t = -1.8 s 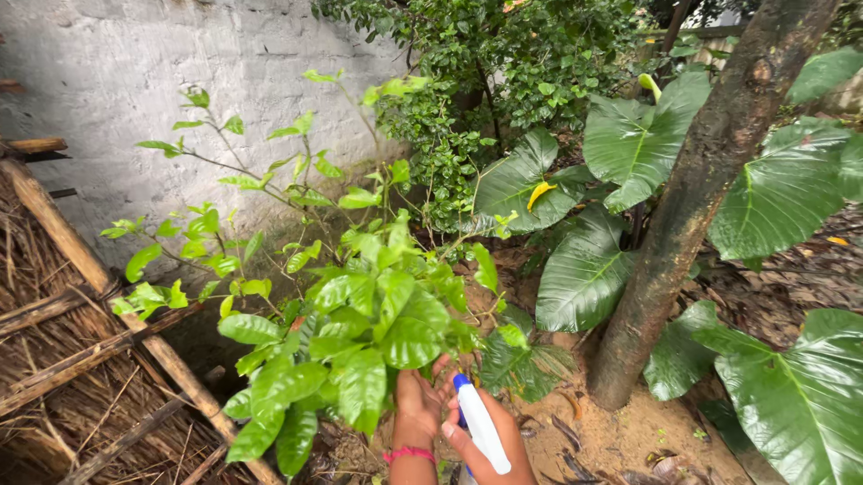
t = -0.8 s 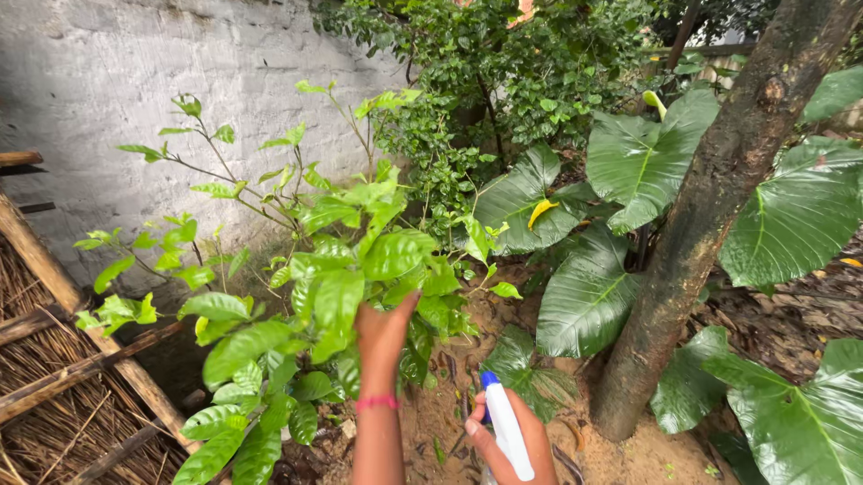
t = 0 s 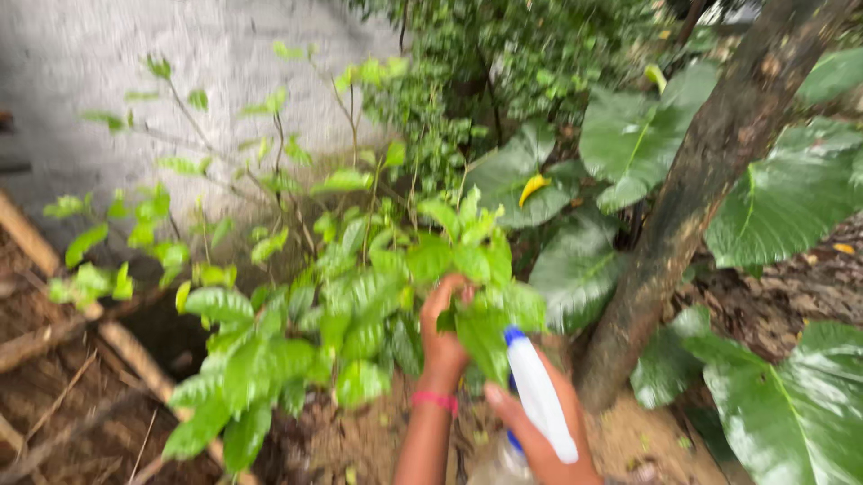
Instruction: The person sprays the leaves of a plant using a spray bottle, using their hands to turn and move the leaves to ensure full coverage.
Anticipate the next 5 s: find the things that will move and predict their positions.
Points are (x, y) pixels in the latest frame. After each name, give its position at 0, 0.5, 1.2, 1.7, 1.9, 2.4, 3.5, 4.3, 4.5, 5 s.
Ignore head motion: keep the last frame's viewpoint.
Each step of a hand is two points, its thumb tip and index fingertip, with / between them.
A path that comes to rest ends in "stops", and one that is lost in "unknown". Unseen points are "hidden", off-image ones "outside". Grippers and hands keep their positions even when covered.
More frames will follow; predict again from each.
clear spray bottle with white and blue trigger head: (522, 438) (519, 462) (505, 457) (513, 452) (514, 449) (516, 455) (531, 450) (552, 431) stops
leafy branch of light green shrub: (405, 290) (404, 305) (379, 305) (389, 299) (393, 302) (388, 304) (390, 305) (405, 303) stops
left hand: (473, 288)/(469, 280) (469, 335)/(476, 298) (449, 346)/(453, 303) (460, 340)/(467, 310) (469, 345)/(477, 313) (486, 354)/(477, 320) (497, 365)/(483, 330) (509, 358)/(500, 330) (508, 355)/(501, 325) (513, 354)/(505, 325)
right hand: (500, 400)/(504, 359) (495, 404)/(492, 380) (473, 413)/(474, 395) (478, 407)/(484, 383) (484, 402)/(489, 382) (475, 414)/(483, 390) (499, 399)/(505, 378) (538, 379)/(532, 364) stops

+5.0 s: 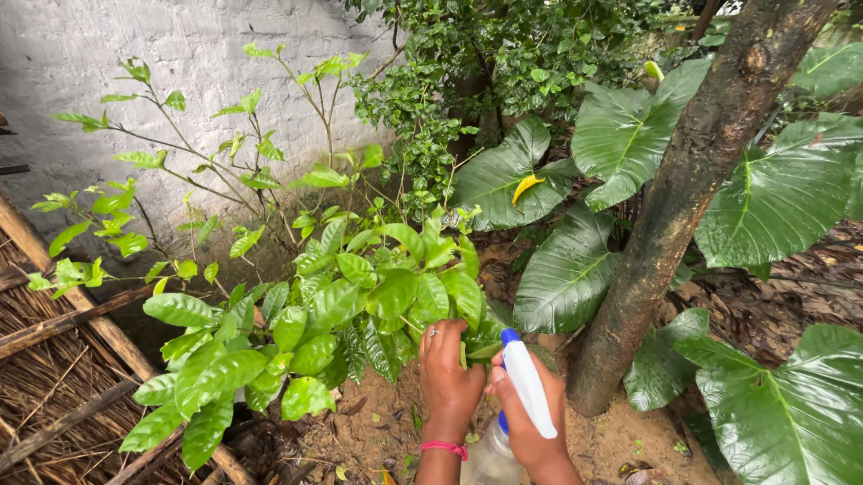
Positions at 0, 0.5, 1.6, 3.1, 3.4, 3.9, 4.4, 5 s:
clear spray bottle with white and blue trigger head: (506, 426) (498, 428) (478, 440) (459, 428) (455, 431) (461, 429) (471, 436) (474, 450)
leafy branch of light green shrub: (367, 296) (363, 301) (354, 299) (336, 282) (337, 281) (346, 278) stops
left hand: (473, 352)/(464, 322) (466, 344)/(452, 320) (452, 354)/(441, 326) (431, 339)/(424, 312) (431, 337)/(423, 307) (440, 332)/(432, 302) (447, 326)/(430, 295) (445, 336)/(435, 299)
right hand: (495, 372)/(493, 362) (483, 366)/(485, 356) (463, 379)/(469, 363) (444, 368)/(448, 357) (434, 379)/(440, 360) (444, 371)/(450, 354) (443, 379)/(456, 355) (480, 403)/(462, 352)

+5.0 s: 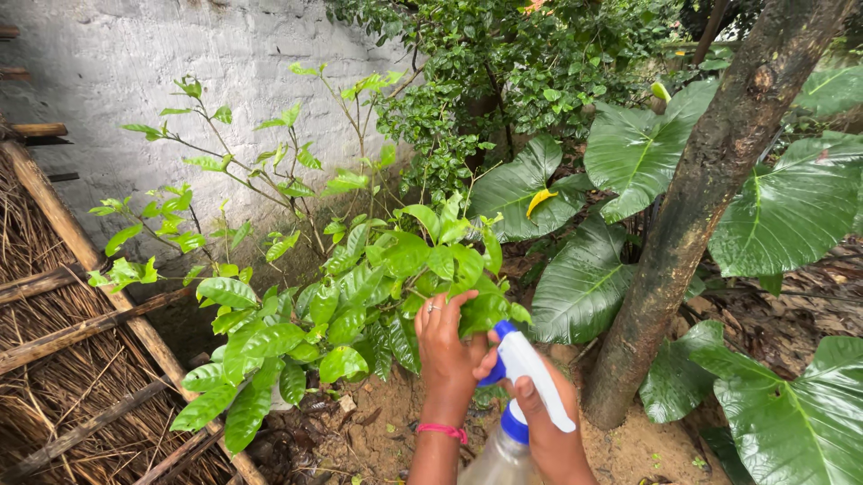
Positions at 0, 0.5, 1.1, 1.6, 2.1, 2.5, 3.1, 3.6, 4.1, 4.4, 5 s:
clear spray bottle with white and blue trigger head: (514, 423) (524, 438) (522, 431) (516, 419) (502, 422) (495, 431) (472, 384) (472, 391) (474, 397) (471, 400) (472, 409)
leafy branch of light green shrub: (391, 280) (394, 291) (395, 293) (391, 274) (398, 268) (380, 271) (386, 254) (382, 261) (383, 261) (404, 276) (389, 277)
left hand: (477, 329)/(469, 294) (486, 348)/(477, 320) (496, 337)/(487, 321) (492, 338)/(485, 299) (478, 319)/(485, 292) (471, 311)/(471, 274) (407, 265)/(404, 234) (436, 272)/(437, 256) (429, 276)/(440, 259) (429, 286)/(464, 282) (441, 290)/(457, 272)
right hand: (520, 379)/(496, 340) (508, 401)/(508, 369) (499, 407)/(504, 378) (492, 391)/(502, 354) (479, 389)/(485, 359) (492, 354)/(487, 333) (464, 308)/(471, 281) (477, 292)/(456, 297) (451, 334)/(453, 330) (455, 344)/(454, 341) (440, 388)/(454, 335)

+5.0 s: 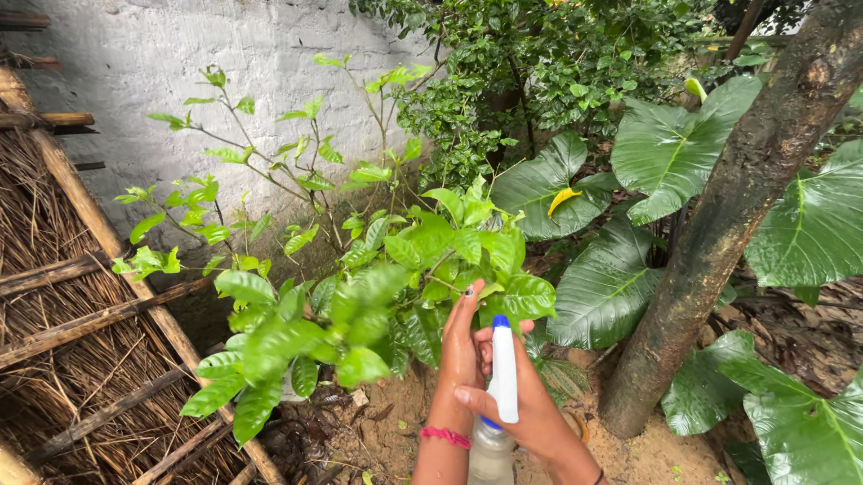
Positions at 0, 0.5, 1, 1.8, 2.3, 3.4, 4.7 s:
clear spray bottle with white and blue trigger head: (495, 418) (506, 417) (506, 424) (510, 439) (487, 433) (500, 445) (496, 439)
leafy branch of light green shrub: (411, 276) (415, 279) (422, 287) (431, 291) (428, 286) (404, 266) (408, 278)
left hand: (465, 291)/(481, 274) (484, 305)/(495, 294) (474, 324)/(491, 315) (473, 307)/(498, 303) (459, 305)/(491, 317) (459, 310)/(461, 298) (458, 319)/(474, 307)
right hand: (462, 394)/(478, 339) (499, 360)/(498, 336) (484, 374)/(486, 350) (479, 383)/(474, 368) (467, 374)/(471, 366) (482, 380)/(479, 365) (483, 384)/(482, 358)

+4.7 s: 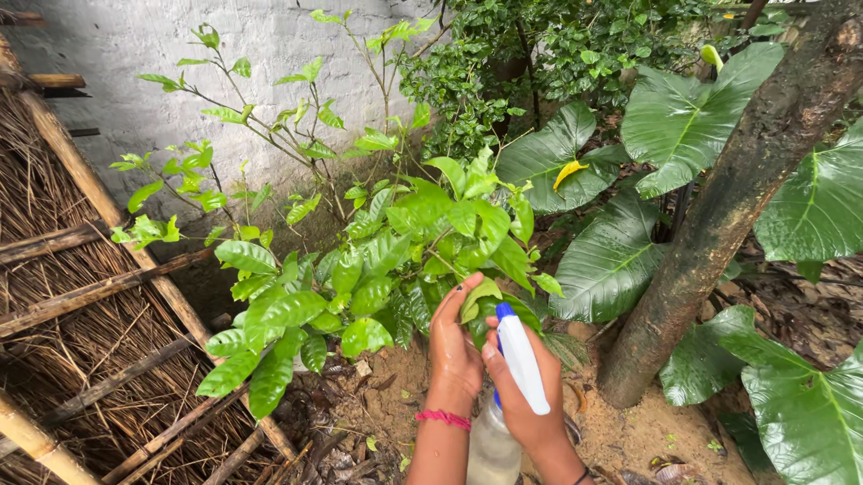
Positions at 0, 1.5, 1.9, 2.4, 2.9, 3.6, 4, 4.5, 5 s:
clear spray bottle with white and blue trigger head: (500, 407) (499, 408) (481, 365) (480, 364) (480, 384) (480, 389) (477, 398) (476, 408) (481, 420)
leafy branch of light green shrub: (411, 245) (414, 229) (404, 206) (385, 215) (382, 221) (387, 224) (386, 227) (381, 235) (385, 235)
left hand: (462, 288)/(479, 276) (474, 290)/(462, 285) (467, 246)/(474, 253) (446, 259)/(452, 264) (443, 280)/(444, 283) (450, 289)/(458, 295) (452, 295)/(467, 302) (443, 304)/(463, 312) (454, 303)/(466, 308)
right hand: (488, 352)/(488, 326) (473, 338)/(480, 325) (460, 279)/(465, 275) (451, 282)/(462, 277) (462, 303)/(476, 302) (466, 319)/(475, 309) (461, 328)/(470, 316) (456, 333)/(462, 323) (466, 342)/(472, 332)

